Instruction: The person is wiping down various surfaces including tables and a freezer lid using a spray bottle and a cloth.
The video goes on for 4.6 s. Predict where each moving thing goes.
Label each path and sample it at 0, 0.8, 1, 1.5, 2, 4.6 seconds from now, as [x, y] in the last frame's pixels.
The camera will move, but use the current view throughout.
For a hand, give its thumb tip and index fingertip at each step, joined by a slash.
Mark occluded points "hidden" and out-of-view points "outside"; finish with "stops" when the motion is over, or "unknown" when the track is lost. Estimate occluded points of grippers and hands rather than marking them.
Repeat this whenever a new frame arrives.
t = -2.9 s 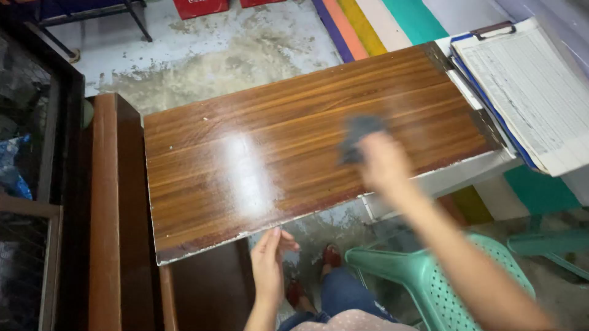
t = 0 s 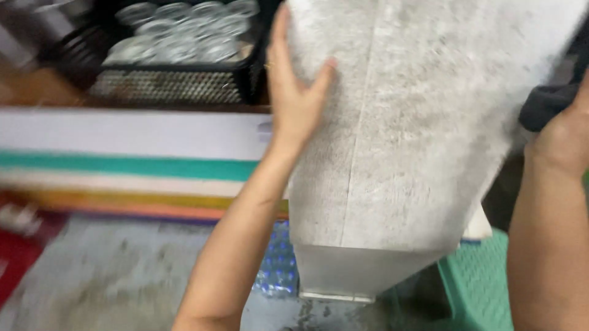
dark gray cloth: [550, 103] hidden hidden outside outside outside
hinged wooden counter flap: [414, 110] [475, 317] hidden outside outside outside
left hand: [331, 68]/[283, 19] [376, 242]/[368, 175] unknown

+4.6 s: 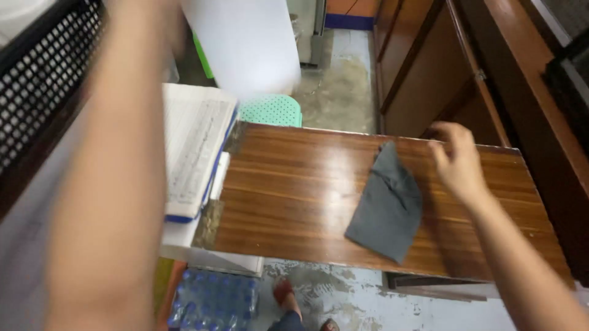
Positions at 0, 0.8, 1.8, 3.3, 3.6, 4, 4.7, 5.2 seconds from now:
dark gray cloth: [387, 207] [461, 185] outside outside hidden hidden hidden hidden
spray bottle with orange trigger head: [244, 46] [284, 285] outside outside outside outside hidden hidden
left hand: outside/[237, 9] [293, 304]/[287, 273] outside outside outside unknown
right hand: [422, 146]/[424, 134] [434, 188]/[453, 173] outside outside unknown

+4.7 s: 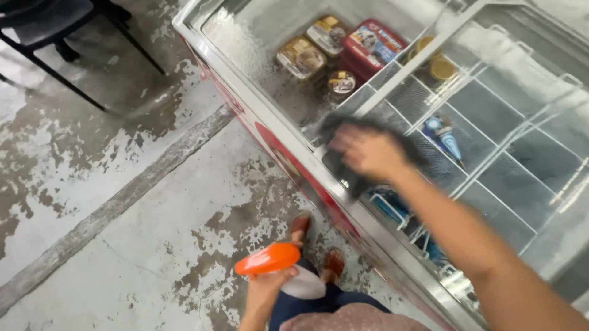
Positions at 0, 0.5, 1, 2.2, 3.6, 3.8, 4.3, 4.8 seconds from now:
dark gray cloth: [359, 152] [371, 173] [400, 199] [426, 78] [492, 184] [491, 111] [566, 263] outside
spray bottle with orange trigger head: [283, 271] [289, 187] [358, 147] [383, 142] [362, 173] [370, 176] [386, 180] [368, 186]
left hand: [292, 266]/[288, 250] [294, 194]/[299, 185] [360, 144]/[364, 151] [379, 164]/[380, 152] [371, 182]/[371, 173] [378, 184]/[377, 170] [390, 194]/[396, 183] [369, 199]/[379, 191]
right hand: [350, 153]/[342, 136] [363, 192]/[365, 161] [373, 214]/[389, 189] [403, 110]/[413, 80] [444, 188]/[479, 168] [458, 123]/[481, 101] [523, 269]/[565, 264] [479, 330]/outside

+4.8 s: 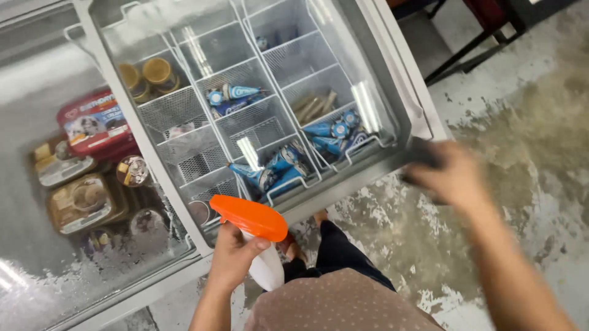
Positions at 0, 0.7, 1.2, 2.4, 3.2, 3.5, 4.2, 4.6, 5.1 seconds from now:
dark gray cloth: [419, 161] [289, 202] [224, 230] outside [17, 209] [76, 198] outside outside outside
spray bottle with orange trigger head: [256, 236] [240, 253] [195, 321] outside outside outside outside outside outside
left hand: [270, 241]/[265, 224] [251, 257]/[243, 241] [201, 310]/[199, 301] outside outside outside outside outside outside
right hand: [407, 175]/[422, 150] [318, 223]/[299, 210] [250, 241]/[226, 258] outside [29, 211]/[4, 215] [80, 179]/[55, 161] outside outside outside

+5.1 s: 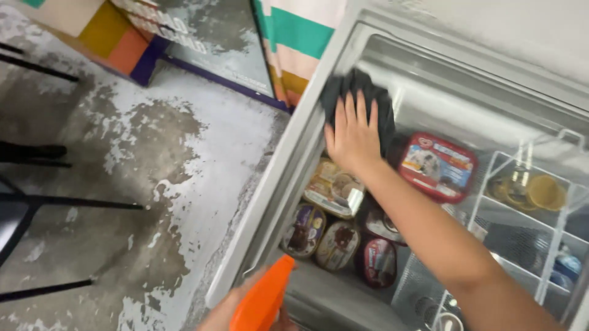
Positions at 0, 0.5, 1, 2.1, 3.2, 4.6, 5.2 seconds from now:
dark gray cloth: [357, 106] outside [391, 283] outside outside outside [481, 204]
spray bottle with orange trigger head: [264, 299] [279, 304] outside outside outside outside outside
left hand: [275, 290]/[290, 273] [307, 319]/[307, 267] outside outside outside outside outside
right hand: [330, 123]/[344, 93] [552, 135]/[582, 121] [394, 313]/[396, 287] outside outside outside/[344, 325] [429, 205]/[455, 183]

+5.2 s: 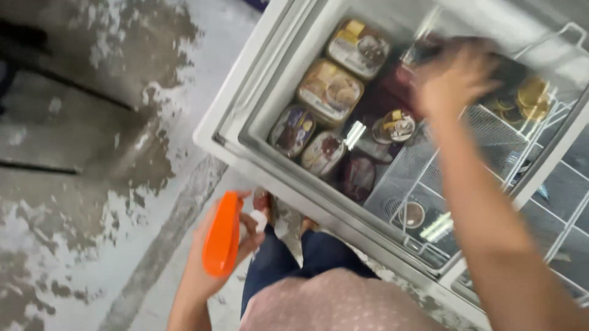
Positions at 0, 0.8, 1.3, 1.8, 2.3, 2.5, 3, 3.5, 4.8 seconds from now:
dark gray cloth: [469, 69] [283, 165] [29, 235] [12, 156] outside outside outside outside outside
spray bottle with orange trigger head: [228, 232] [179, 263] outside outside outside outside outside outside outside
left hand: [262, 241]/[251, 202] [212, 266]/[192, 222] outside outside outside outside outside outside outside
right hand: [420, 72]/[449, 50] [289, 188]/[273, 168] [23, 191]/[1, 223] outside/[1, 149] outside outside outside outside outside

